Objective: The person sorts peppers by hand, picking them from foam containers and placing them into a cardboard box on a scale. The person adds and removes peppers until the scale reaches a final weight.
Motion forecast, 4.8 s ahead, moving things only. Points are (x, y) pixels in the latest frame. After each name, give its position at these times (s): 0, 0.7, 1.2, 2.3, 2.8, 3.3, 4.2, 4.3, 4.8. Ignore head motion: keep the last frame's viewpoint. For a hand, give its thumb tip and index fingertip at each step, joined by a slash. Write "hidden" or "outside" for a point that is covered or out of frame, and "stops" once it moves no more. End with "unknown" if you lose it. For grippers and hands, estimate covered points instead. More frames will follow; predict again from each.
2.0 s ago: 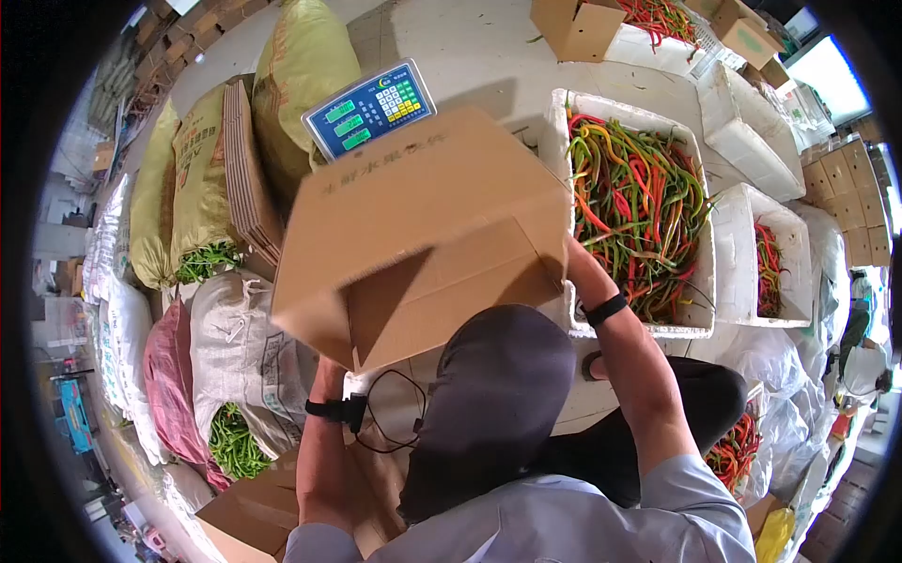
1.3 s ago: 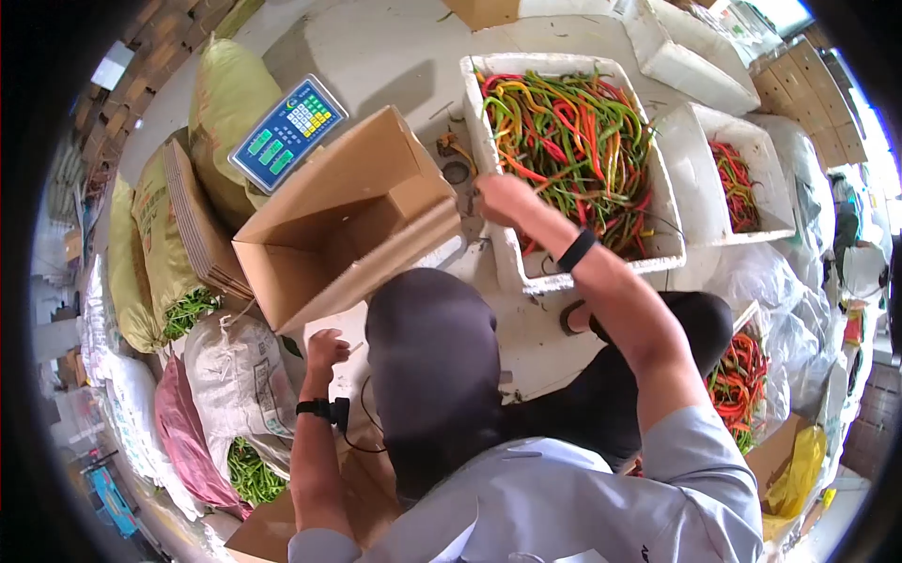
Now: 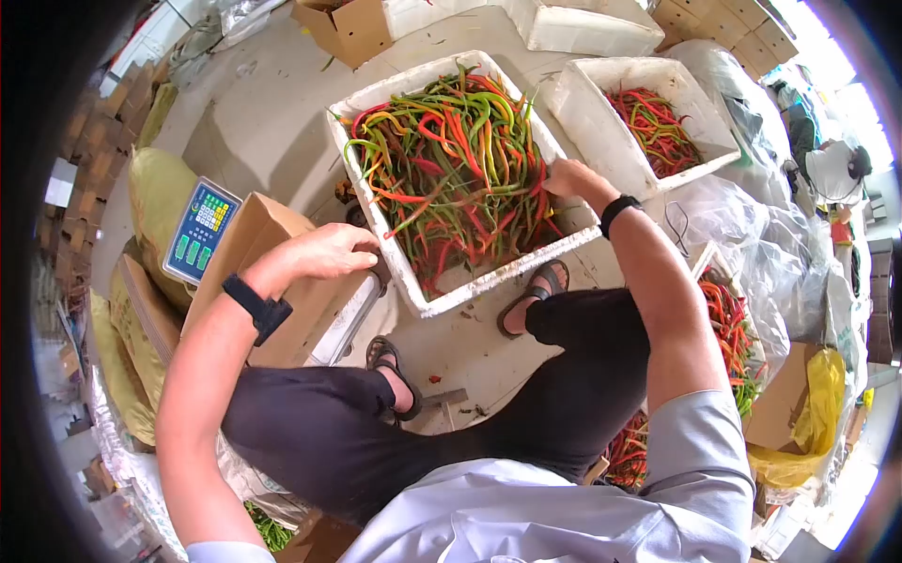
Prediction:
bunch of mixed long peppers: hidden (522, 181) (523, 165) (261, 157) (248, 169) (246, 187) (248, 266) (247, 270) (244, 281)
left hand: (374, 265)/(377, 247) (400, 289)/(401, 277) (392, 310)/(394, 295) (201, 280)/(208, 263) (246, 299)/(248, 275) (254, 311)/(258, 323) (291, 327)/(289, 326) (298, 321)/(297, 318) (298, 313)/(293, 297)
right hand: (543, 186)/(554, 179) (492, 177)/(495, 175) (478, 160)/(481, 152) (160, 220)/(172, 216) (160, 220)/(163, 221) (174, 262)/(172, 250) (194, 311)/(170, 308) (194, 320)/(173, 316) (192, 331)/(173, 331)

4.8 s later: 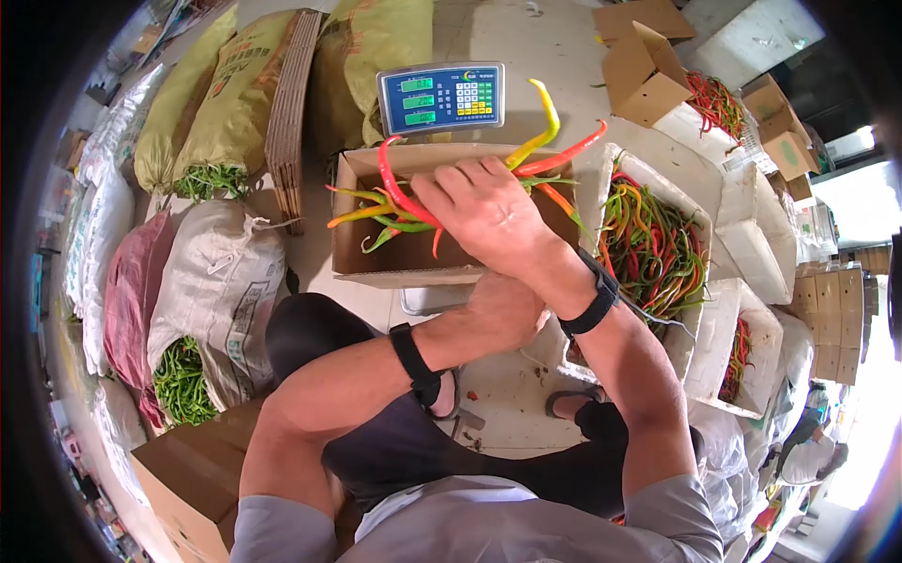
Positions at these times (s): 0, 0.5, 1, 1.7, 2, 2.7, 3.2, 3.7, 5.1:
open brown cardboard box: (451, 215) (451, 215) (451, 215) (469, 215) (448, 213) (435, 219) stops
bunch of mixed long peppers: (454, 190) (453, 191) (431, 238) stops
bunch of red, orange and green peppers: hidden hidden hidden (679, 282) (680, 278) (691, 281) (713, 300) (729, 297) (798, 332)
left hand: (543, 307)/(545, 287) (542, 315)/(536, 296) (546, 333)/(547, 306) (503, 274)/(510, 259) (471, 272)/(474, 261) (575, 305)/(583, 280) (580, 312)/(584, 291) (582, 314)/(586, 294) (596, 301)/(598, 282)
right hand: (448, 208)/(428, 179) (451, 204)/(432, 179) (622, 279)/(626, 268) (659, 277)/(690, 276) (657, 271)/(695, 273) (674, 280)/(694, 265) (709, 298)/(718, 285) (723, 305)/(742, 274) (810, 347)/(806, 304)

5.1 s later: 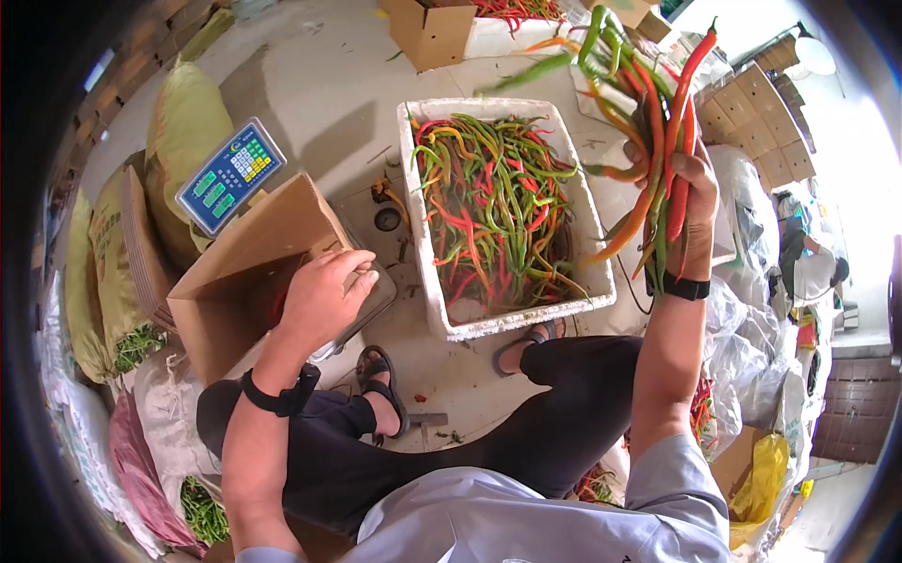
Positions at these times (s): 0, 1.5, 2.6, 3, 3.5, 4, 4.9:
bunch of red, orange and green peppers: (654, 148) (205, 200) (211, 227) (213, 249) (219, 270) (232, 274) (227, 284)
curved yellow pepper: hidden hidden hidden hidden (202, 239) (221, 248) (207, 252)
left hand: (370, 277)/(368, 257) (232, 248)/(232, 231) (181, 243)/(201, 226) (178, 241)/(202, 229) (202, 245)/(211, 232) (214, 250)/(218, 239) (200, 259)/(205, 245)
right hand: (681, 156)/(646, 109) (203, 200)/(201, 173) (194, 228)/(190, 206) (210, 253)/(186, 230) (229, 287)/(196, 246) (215, 267)/(213, 236) (328, 298)/(327, 286)

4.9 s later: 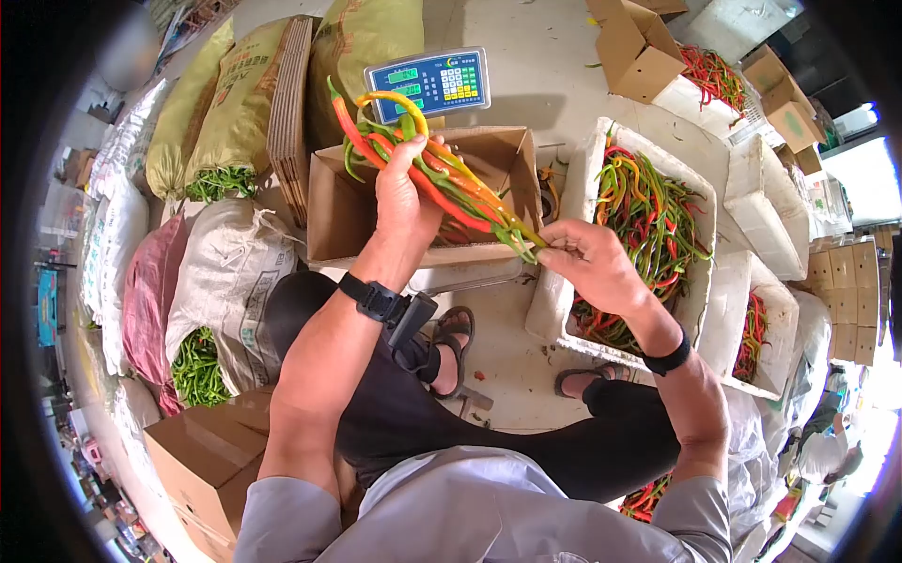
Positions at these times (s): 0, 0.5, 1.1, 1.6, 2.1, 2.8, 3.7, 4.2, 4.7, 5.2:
bunch of red, orange and green peppers: (430, 180) (426, 171) (436, 183) (416, 188) (402, 182) (408, 189) (408, 183) (410, 202) (467, 210) (467, 210)
long orange-green pepper: (486, 201) (556, 169) (599, 138) (586, 163) (602, 150) (547, 154) (365, 128) (712, 187) (808, 288) (542, 190)
curved yellow pepper: (427, 138) (423, 143) (432, 156) (404, 163) (402, 150) (404, 155) (418, 129) (759, 217) hidden hidden
left hand: (419, 140)/(424, 130) (408, 134)/(412, 125) (417, 146)/(420, 142) (386, 164)/(398, 143) (408, 167)/(400, 137) (414, 167)/(404, 150) (429, 172)/(425, 153) (413, 200)/(398, 176) (420, 160)/(425, 156) (552, 205)/(560, 186)
right hand: (543, 257)/(540, 245) (612, 258)/(597, 251) (644, 237)/(617, 234) (645, 228)/(622, 223) (640, 231)/(625, 227) (612, 238)/(601, 243) (432, 144)/(433, 139) (751, 250)/(747, 242) (812, 314)/(807, 312) (622, 253)/(610, 252)

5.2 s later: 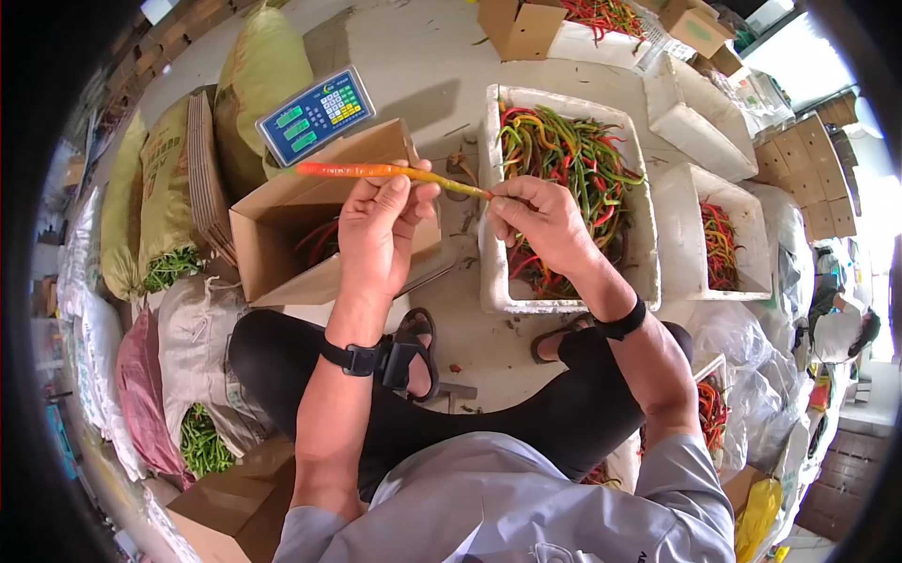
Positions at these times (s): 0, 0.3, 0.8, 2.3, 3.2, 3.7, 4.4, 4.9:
long orange-green pepper: (395, 172) (408, 181) (300, 184) hidden hidden hidden hidden hidden
small bunch of long peppers: hidden hidden hidden (535, 220) (591, 174) (602, 148) (463, 130) (331, 216)
left hand: (402, 181)/(409, 161) (400, 183)/(406, 170) (293, 190)/(303, 179) (500, 237)/(497, 234) (502, 253)/(500, 251) (502, 253)/(501, 251) (494, 259)/(497, 252) (477, 253)/(477, 250)
right hand: (500, 199)/(491, 203) (510, 199)/(499, 195) (714, 174)/(713, 165) (537, 217)/(543, 207) (580, 179)/(582, 186) (597, 130)/(583, 137) (425, 108)/(425, 132) (343, 153)/(357, 117)

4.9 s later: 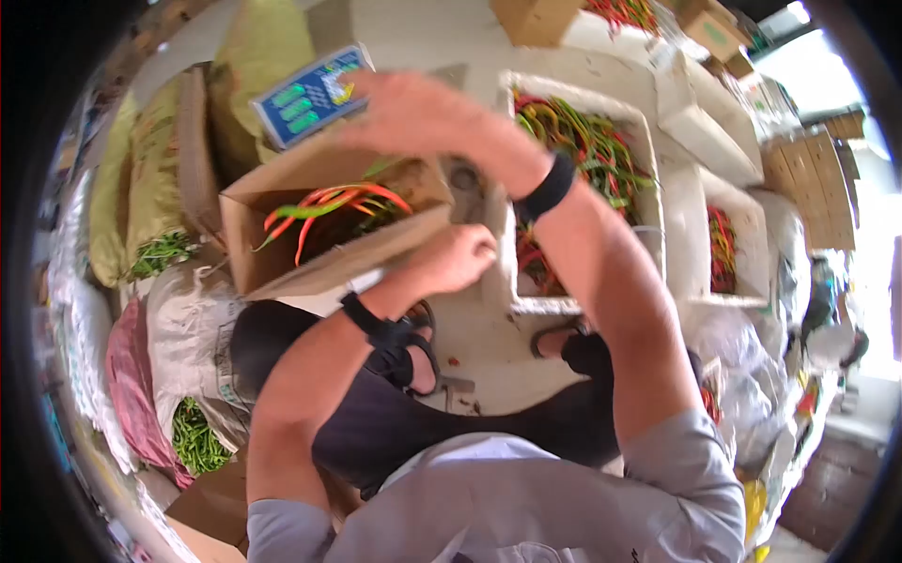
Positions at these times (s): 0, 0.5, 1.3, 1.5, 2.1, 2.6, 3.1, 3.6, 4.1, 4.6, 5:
small bunch of long peppers: (331, 204) (370, 204) (370, 204) (370, 204) (370, 204) (370, 204) (370, 204) (370, 204) (370, 204) hidden hidden
large bunch of red and green peppers: hidden (606, 225) (594, 207) (597, 205) (604, 202) (634, 206) (675, 205) (715, 193) (617, 124) (401, 97) (339, 108)
left hand: (491, 253)/(490, 249) (507, 265)/(503, 257) (520, 268)/(516, 264) (515, 272)/(512, 267) (518, 274)/(514, 268) (519, 274)/(517, 266) (528, 270)/(525, 266) (551, 231)/(546, 217) (477, 139)/(494, 120) (318, 138)/(345, 108) (273, 139)/(303, 116)
right hand: (353, 141)/(369, 99) (587, 235)/(615, 227) (574, 223)/(611, 202) (576, 214)/(614, 205) (582, 219)/(607, 203) (633, 194)/(631, 187) (688, 192)/(679, 184) (738, 189)/(723, 161) (678, 147)/(621, 92) (464, 81)/(412, 70) (381, 73)/(343, 69)

